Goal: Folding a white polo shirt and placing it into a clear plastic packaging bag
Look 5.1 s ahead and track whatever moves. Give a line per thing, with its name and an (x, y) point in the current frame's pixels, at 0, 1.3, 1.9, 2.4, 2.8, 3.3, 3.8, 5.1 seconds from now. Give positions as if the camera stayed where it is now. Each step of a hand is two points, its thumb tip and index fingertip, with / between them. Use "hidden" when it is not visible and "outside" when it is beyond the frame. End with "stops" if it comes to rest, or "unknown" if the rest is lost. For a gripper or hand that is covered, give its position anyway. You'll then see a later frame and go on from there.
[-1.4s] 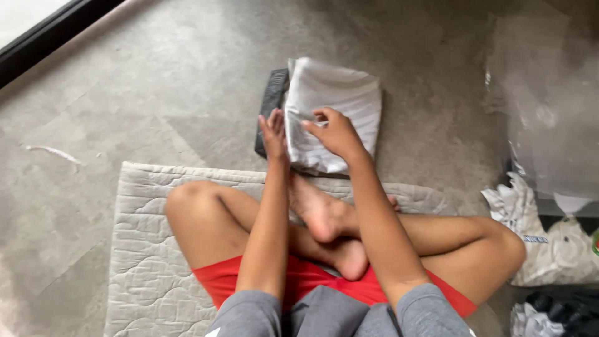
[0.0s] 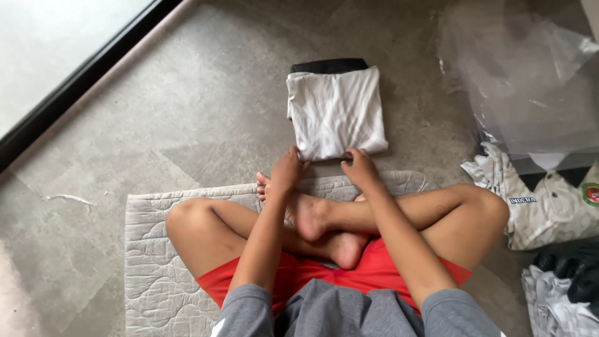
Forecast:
white polo shirt with black collar: (335, 110) (342, 127) (331, 117) (331, 119) (325, 111) (323, 112) (330, 117) (329, 134)
left hand: (309, 163)/(296, 155) (304, 163)/(290, 167) (297, 160)/(291, 162) (282, 141)/(277, 149) (298, 144)/(287, 151) (301, 149)/(290, 156) (290, 156)/(284, 161) (290, 134)/(278, 139)
right hand: (341, 164)/(346, 153) (376, 149)/(387, 142) (368, 148)/(382, 140) (361, 140)/(380, 129) (350, 132)/(369, 111) (350, 134)/(367, 112) (369, 143)/(377, 132) (369, 123)/(376, 117)

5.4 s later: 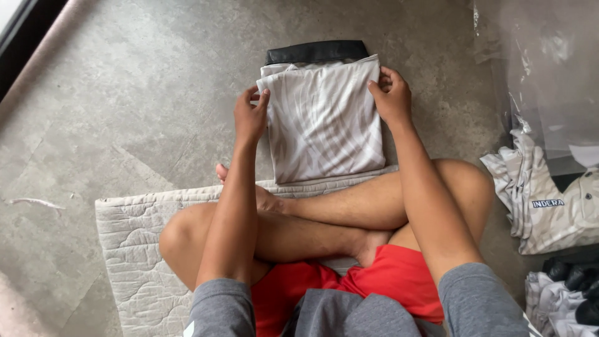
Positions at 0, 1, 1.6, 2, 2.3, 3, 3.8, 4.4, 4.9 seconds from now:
white polo shirt with black collar: (323, 112) (315, 101) (318, 101) (318, 102) (318, 98) (315, 96) (298, 101) (295, 106) (316, 95)
left hand: (267, 90)/(257, 89) (269, 87)/(244, 68) (270, 94)/(259, 98) (270, 104)/(261, 106) (265, 96)/(265, 105) (296, 94)/(276, 71) (297, 95)/(307, 99) (303, 103)/(307, 102) (270, 97)/(261, 100)
right hand: (369, 84)/(381, 72) (366, 69)/(385, 44) (363, 90)/(375, 81) (364, 96)/(378, 85) (369, 89)/(379, 82) (351, 92)/(359, 81) (338, 108)/(338, 105) (333, 109)/(328, 101) (366, 90)/(379, 75)

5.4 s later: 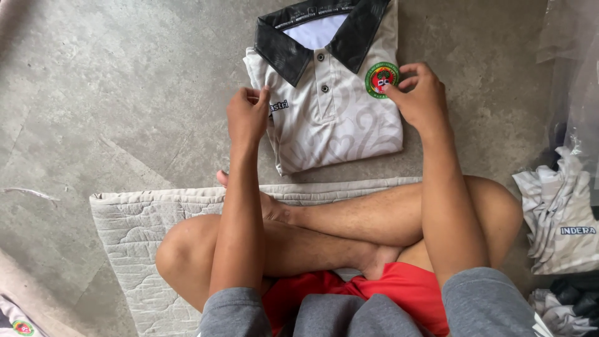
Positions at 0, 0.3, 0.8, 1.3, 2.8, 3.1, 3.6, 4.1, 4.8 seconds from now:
white polo shirt with black collar: (328, 86) (330, 85) (335, 76) (345, 59) (340, 40) (324, 42) (324, 44) (327, 49) (323, 50)
left hand: (267, 88)/(260, 97) (277, 113)/(272, 123) (287, 130)/(280, 140) (288, 136)/(283, 141) (283, 107)/(271, 111) (272, 116)/(263, 120) (279, 125)/(268, 126) (285, 130)/(273, 132) (275, 123)/(263, 114)
right hand: (389, 91)/(403, 75) (387, 107)/(398, 98) (358, 68)/(354, 50) (275, 53)/(270, 56) (406, 90)/(416, 75) (389, 94)/(407, 76) (397, 102)/(408, 93) (399, 108)/(408, 98) (398, 108)/(410, 96)

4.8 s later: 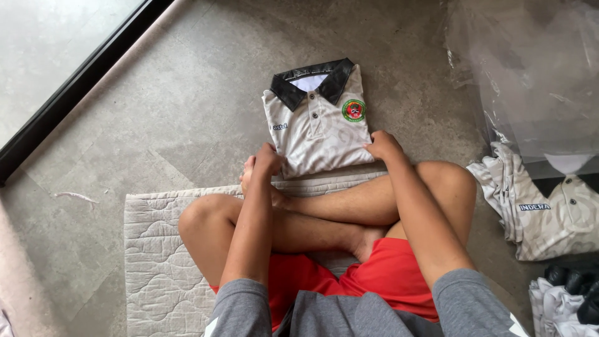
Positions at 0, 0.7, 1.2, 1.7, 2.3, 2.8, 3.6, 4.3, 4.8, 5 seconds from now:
white polo shirt with black collar: (317, 119) (323, 132) (319, 125) (321, 123) (331, 142) stops
clear plastic bag: hidden hidden hidden hidden hidden hidden (585, 140) (579, 128) (582, 131) (573, 126)
left hand: (283, 157)/(275, 153) (276, 114)/(268, 113) (269, 101)/(269, 104) (278, 106)/(266, 94) (306, 124)/(289, 105) (353, 132)/(339, 107) (529, 193)/(521, 194) (520, 198)/(516, 198) (525, 197)/(516, 196) (510, 190)/(502, 190)
right hand: (367, 143)/(375, 138) (362, 104)/(371, 94) (353, 94)/(353, 94) (348, 102)/(355, 85) (336, 112)/(351, 89) (406, 122)/(415, 106) (539, 203)/(544, 201) outside outside outside/(598, 226)

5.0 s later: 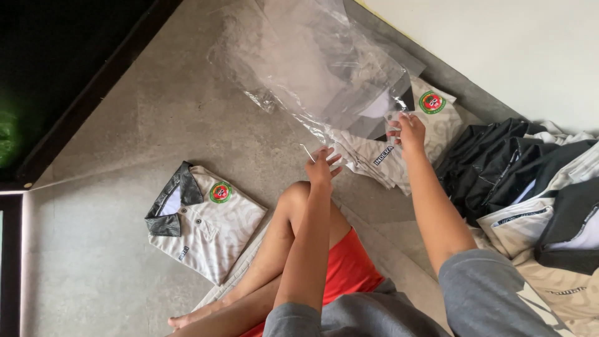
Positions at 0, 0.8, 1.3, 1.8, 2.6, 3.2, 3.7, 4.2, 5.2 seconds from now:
white polo shirt with black collar: (203, 222) (203, 222) (203, 222) (199, 208) (214, 160) (210, 159) (208, 165) (213, 159) (218, 168)
clear plastic bag: (318, 75) (160, 185) (146, 244) (133, 247) (128, 253) (126, 267) (121, 272) (121, 276) (123, 278)
left hand: (322, 149)/(323, 149) (162, 262)/(155, 266) (178, 252)/(158, 255) (158, 257)/(144, 263) (156, 272)/(132, 268) (161, 267)/(139, 270) (177, 259)/(166, 253) (177, 264)/(164, 260) (219, 228)/(226, 237)
right hand: (400, 115)/(400, 117) (220, 204)/(221, 201) (207, 272)/(200, 260) (206, 231)/(187, 216) (204, 199)/(206, 172) (201, 212)/(204, 180) (203, 212)/(195, 190) (215, 204)/(206, 189) (183, 201)/(170, 198)

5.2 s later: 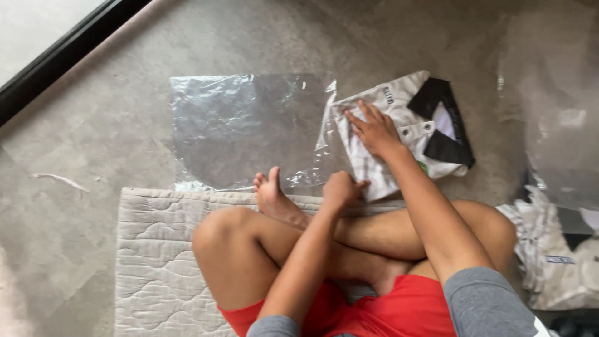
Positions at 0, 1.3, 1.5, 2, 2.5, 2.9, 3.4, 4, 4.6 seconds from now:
white polo shirt with black collar: (402, 134) (388, 119) (388, 128) (396, 161) (394, 160) (395, 162) (396, 162) (393, 162) (385, 158)
clear plastic bag: (253, 132) (253, 132) (253, 132) (253, 132) (253, 132) (237, 133) (245, 135) (268, 135) (261, 129)
left hand: (366, 182)/(354, 192) (350, 158)/(346, 171) (352, 156)/(349, 166) (342, 153)/(346, 156) (324, 167)/(312, 146) (304, 162)/(299, 157) (305, 157)/(301, 158) (325, 161)/(320, 159) (323, 155)/(320, 151)
right hand: (356, 127)/(346, 113) (362, 99)/(371, 84) (369, 122)/(373, 104) (348, 179)/(360, 144) (365, 165)/(367, 143) (366, 164)/(368, 144) (366, 164)/(367, 144) (360, 168)/(358, 148) (365, 162)/(366, 143)

